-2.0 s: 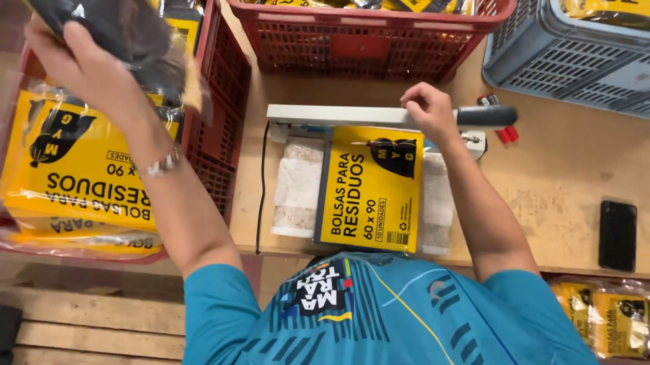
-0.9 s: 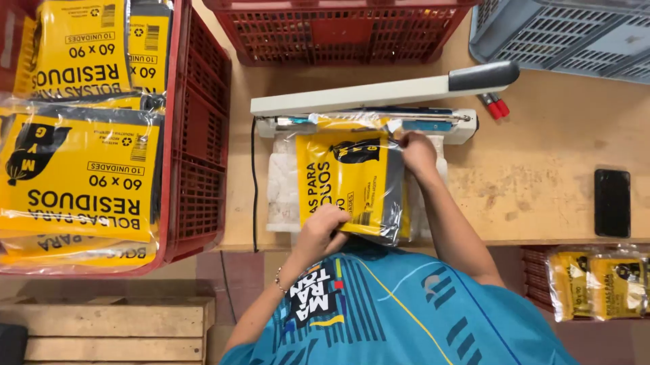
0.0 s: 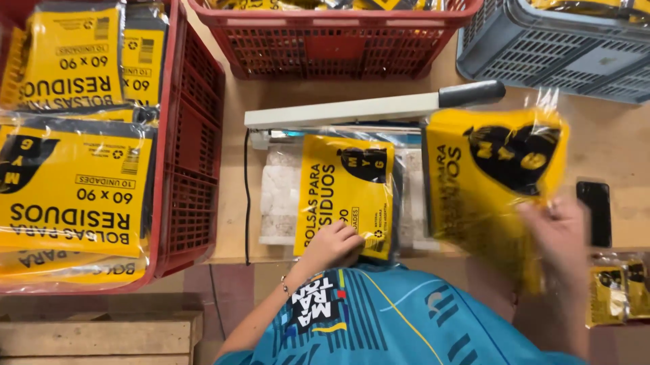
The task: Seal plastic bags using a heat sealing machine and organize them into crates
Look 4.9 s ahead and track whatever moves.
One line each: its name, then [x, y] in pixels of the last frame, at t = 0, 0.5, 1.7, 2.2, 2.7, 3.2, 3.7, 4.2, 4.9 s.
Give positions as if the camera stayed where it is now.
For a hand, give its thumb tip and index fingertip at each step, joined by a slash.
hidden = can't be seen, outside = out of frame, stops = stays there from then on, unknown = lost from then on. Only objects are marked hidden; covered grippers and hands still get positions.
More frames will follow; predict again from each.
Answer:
heat sealer arm with black handle: [374, 106] [374, 106] [374, 106] [373, 106] [357, 124] [360, 122] [358, 124] [367, 112] [378, 97]
yellow pack of trash bags: [494, 188] hidden hidden hidden outside outside outside hidden hidden
yellow pack of trash bags: [348, 198] [350, 192] [353, 186] [353, 188] [351, 189] [353, 187] [353, 187] [353, 187] [369, 195]
yellow pack of trash bags: [73, 188] [73, 188] [73, 188] [73, 188] [73, 188] [73, 188] [52, 174] [89, 125] [316, 186]
left hand: [359, 248]/[358, 243] [318, 188]/[311, 176] [303, 143]/[293, 144] [296, 146]/[289, 143] [293, 143]/[286, 144] [140, 156]/[130, 148] [135, 185]/[104, 175] [82, 178]/[82, 190] [317, 230]/[319, 216]

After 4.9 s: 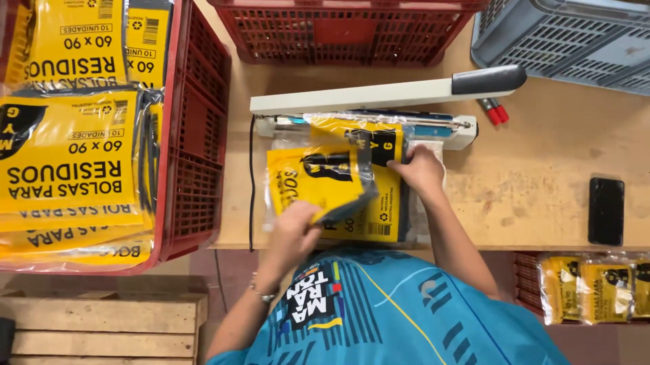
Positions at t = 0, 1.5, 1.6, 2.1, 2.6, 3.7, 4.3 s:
heat sealer arm with black handle: [386, 92] [386, 92] [386, 92] [386, 92] [386, 92] [372, 109] [365, 112]
yellow pack of trash bags: [374, 193] outside stops
yellow pack of trash bags: [320, 182] [357, 190] [358, 189] [355, 188] [359, 181] [359, 182] [355, 179]
left hand: [320, 227]/[322, 213] [320, 186]/[310, 174] [320, 179]/[307, 166] [313, 144]/[300, 138] [307, 126]/[301, 131] [309, 127]/[303, 130] [315, 153]/[308, 160]

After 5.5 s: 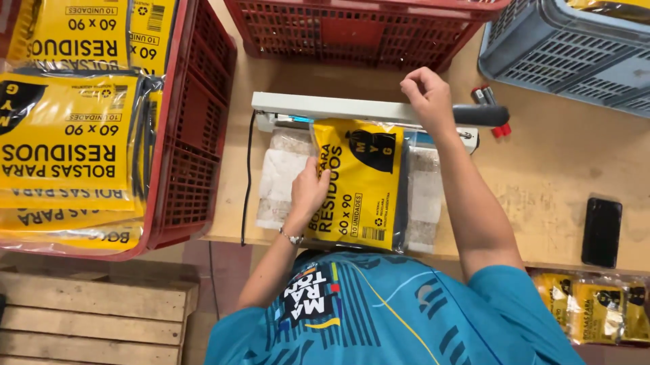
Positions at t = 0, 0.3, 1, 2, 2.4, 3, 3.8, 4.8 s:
heat sealer arm with black handle: [380, 109] [390, 102] [390, 102] [390, 102] [390, 102] [390, 102] [390, 102] [369, 117]
yellow pack of trash bags: [357, 185] [341, 187] [326, 0] outside stops
yellow pack of trash bags: [67, 134] [67, 134] [67, 134] [47, 131] [158, 122] [344, 191] [355, 185] [352, 186]
left hand: [332, 170]/[324, 170] [308, 192]/[307, 190] [195, 173]/[175, 153] [115, 125]/[105, 118] [183, 168]/[184, 177] [297, 165]/[281, 150] [310, 128]/[303, 131] [313, 124]/[302, 125]
right hand: [402, 83]/[402, 86] [391, 152]/[404, 135] outside [301, 173]/[297, 176] [321, 165]/[299, 180] [380, 177]/[385, 164] [404, 131]/[408, 134] [387, 100]/[399, 107]

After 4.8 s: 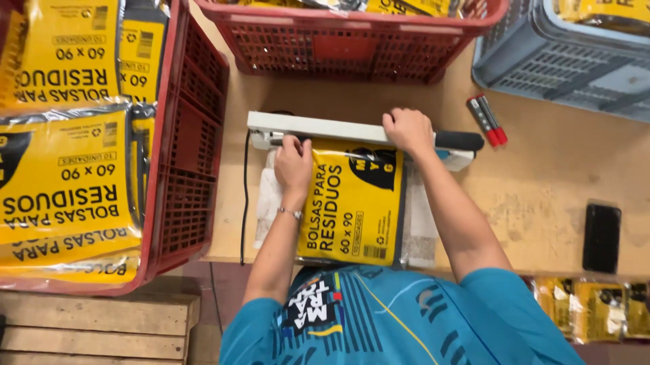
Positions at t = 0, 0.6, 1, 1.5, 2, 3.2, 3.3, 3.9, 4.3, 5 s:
heat sealer arm with black handle: [366, 132] [365, 136] [367, 136] [368, 133] [384, 121] stops
yellow pack of trash bags: [351, 203] [356, 197] [357, 198] [360, 207] [343, 208] [399, 16] outside stops
yellow pack of trash bags: [63, 172] [63, 172] [63, 172] [63, 172] [63, 172] [63, 172] [63, 172] [45, 174] [327, 198] [353, 207]
left hand: [309, 143]/[299, 144] [315, 181]/[310, 184] [317, 179]/[309, 189] [340, 190]/[325, 186] [309, 205]/[307, 203] [128, 212]/[108, 204] [130, 201]/[104, 192] [107, 154]/[98, 154] [324, 262]/[324, 261] [307, 161]/[300, 159]
right hand: [383, 115]/[395, 121] [388, 120]/[392, 125] [389, 121]/[393, 125] [392, 121]/[395, 123] [395, 158]/[398, 151] unknown

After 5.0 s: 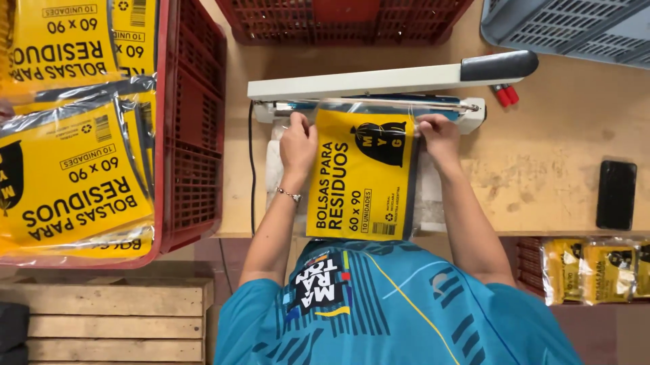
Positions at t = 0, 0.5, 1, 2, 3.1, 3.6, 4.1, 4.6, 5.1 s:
heat sealer arm with black handle: [392, 78] [392, 78] [375, 94] [371, 101] [394, 81] stops
yellow pack of trash bags: [363, 174] [365, 169] [362, 170] [363, 165] [354, 175] [330, 93] outside outside hidden
yellow packs of trash bags: [69, 177] [69, 177] [69, 177] [69, 177] [69, 177] [69, 177] [71, 175] [67, 174] [261, 154]
left hand: [313, 128]/[306, 127] [315, 122]/[308, 120] [309, 117]/[304, 116] [327, 139]/[317, 147] [324, 171]/[320, 154] [283, 187]/[247, 158] [153, 162]/[103, 148] [106, 148]/[99, 142] [298, 222]/[300, 213]
right hand: [416, 121]/[414, 117] [407, 107]/[412, 109] [391, 75]/[403, 77] [392, 82]/[400, 89] [416, 124]/[419, 119] [396, 94]/[405, 90] outside [289, 128]/[282, 133] [377, 102]/[316, 112]

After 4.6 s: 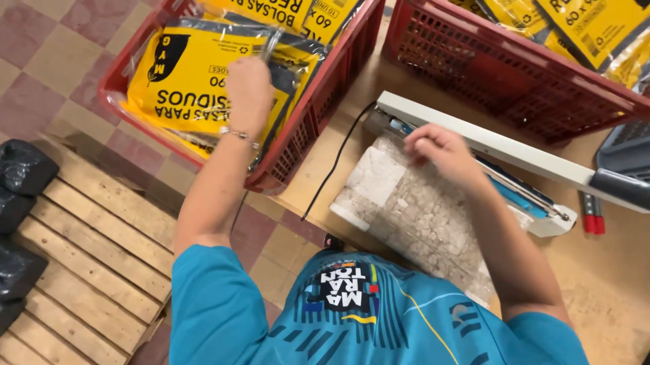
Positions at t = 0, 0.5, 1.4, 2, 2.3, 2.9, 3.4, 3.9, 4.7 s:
heat sealer arm with black handle: [518, 152] [518, 152] [518, 152] [518, 152] [518, 152] [518, 152] [478, 157] stops
yellow packs of trash bags: [203, 81] [388, 150] [428, 226] [439, 224] [439, 218] [432, 217] stops
left hand: [254, 78]/[253, 71] [404, 221]/[406, 215] [408, 164]/[398, 143] [422, 155]/[419, 154] [420, 148]/[415, 146] [418, 142]/[413, 144] [419, 143]/[414, 143] [420, 173]/[410, 174] [422, 175]/[412, 182]
right hand: [417, 143]/[409, 143] [509, 163]/[439, 143] [494, 193]/[502, 192] [525, 203]/[528, 202] [522, 199]/[531, 200] [529, 169]/[532, 175] [506, 148]/[512, 165] [492, 156]/[503, 168] [491, 156]/[503, 168]

